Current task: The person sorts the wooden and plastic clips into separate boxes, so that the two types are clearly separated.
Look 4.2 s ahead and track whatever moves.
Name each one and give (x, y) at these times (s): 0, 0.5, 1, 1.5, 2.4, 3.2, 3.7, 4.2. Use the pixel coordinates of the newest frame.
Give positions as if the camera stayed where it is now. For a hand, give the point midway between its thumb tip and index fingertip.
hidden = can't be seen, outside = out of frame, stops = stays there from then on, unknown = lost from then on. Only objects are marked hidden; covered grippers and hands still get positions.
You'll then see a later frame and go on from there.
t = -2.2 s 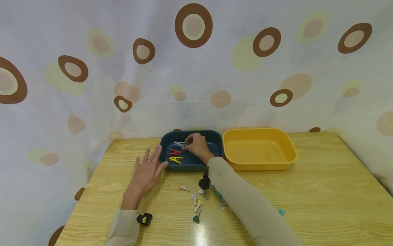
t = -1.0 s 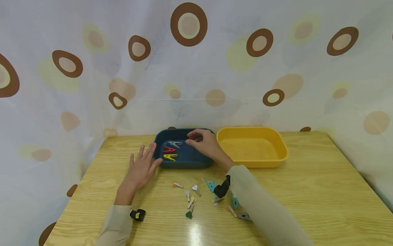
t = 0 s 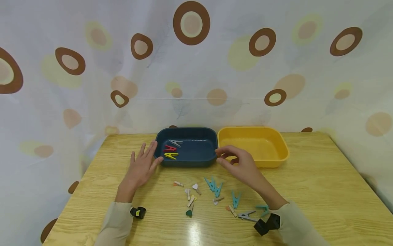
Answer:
turquoise plastic clip: (263, 209) (263, 209) (263, 209) (263, 209) (263, 209) (268, 209) (266, 206) (258, 202)
right hand: (220, 155) (233, 164) (244, 173) (252, 184) (264, 201) (269, 205) (266, 202) (260, 198)

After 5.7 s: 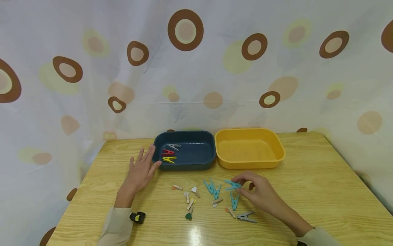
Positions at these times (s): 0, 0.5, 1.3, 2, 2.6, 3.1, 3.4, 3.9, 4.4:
turquoise plastic clip: (233, 185) (226, 181) (213, 169) (201, 158) (195, 150) (192, 143) (190, 141) (187, 142) (187, 144)
right hand: (237, 183) (229, 179) (218, 168) (207, 157) (202, 150) (199, 143) (197, 141) stops

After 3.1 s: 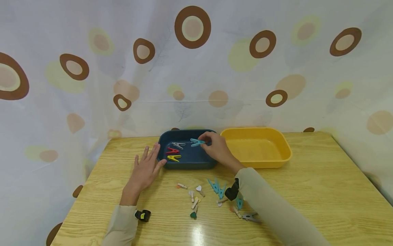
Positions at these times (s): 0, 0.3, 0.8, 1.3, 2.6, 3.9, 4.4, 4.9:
right hand: (204, 142) (202, 139) (199, 141) (200, 141) (201, 139) (236, 173) (252, 189) (259, 210)

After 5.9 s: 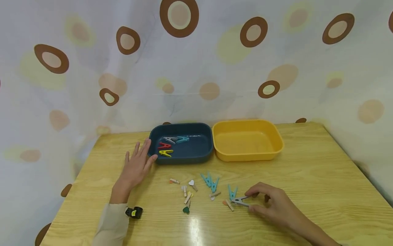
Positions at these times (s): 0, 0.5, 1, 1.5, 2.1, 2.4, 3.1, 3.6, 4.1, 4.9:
gray plastic clip: (239, 201) (234, 190) (226, 179) (219, 165) (211, 158) (209, 154) (197, 149) (188, 145) (178, 142) (177, 146)
right hand: (249, 199) (243, 187) (236, 178) (230, 165) (222, 157) (220, 154) (208, 149) (198, 145) (188, 142) (187, 144)

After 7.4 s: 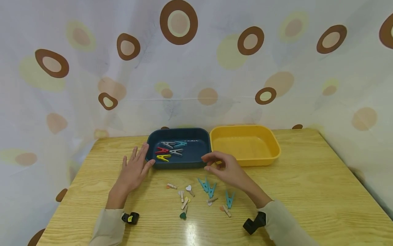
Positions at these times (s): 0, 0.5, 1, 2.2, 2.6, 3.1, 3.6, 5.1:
turquoise plastic clip: (230, 200) (230, 200) (230, 200) (230, 200) (229, 201) (227, 197) (224, 192) (210, 164)
right hand: (207, 162) (218, 173) (226, 182) (232, 190) (232, 191) (232, 189) (231, 186) (220, 162)

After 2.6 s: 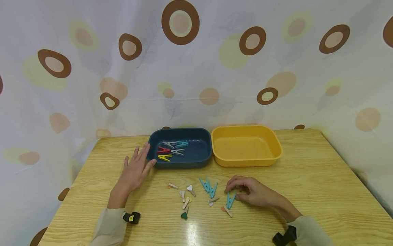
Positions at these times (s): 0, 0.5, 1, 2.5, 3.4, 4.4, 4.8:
turquoise plastic clip: (230, 201) (228, 198) (225, 192) (212, 163) (203, 153) (197, 141) (197, 139)
right hand: (233, 191) (233, 190) (232, 186) (221, 162) (212, 151) (207, 141) (206, 138)

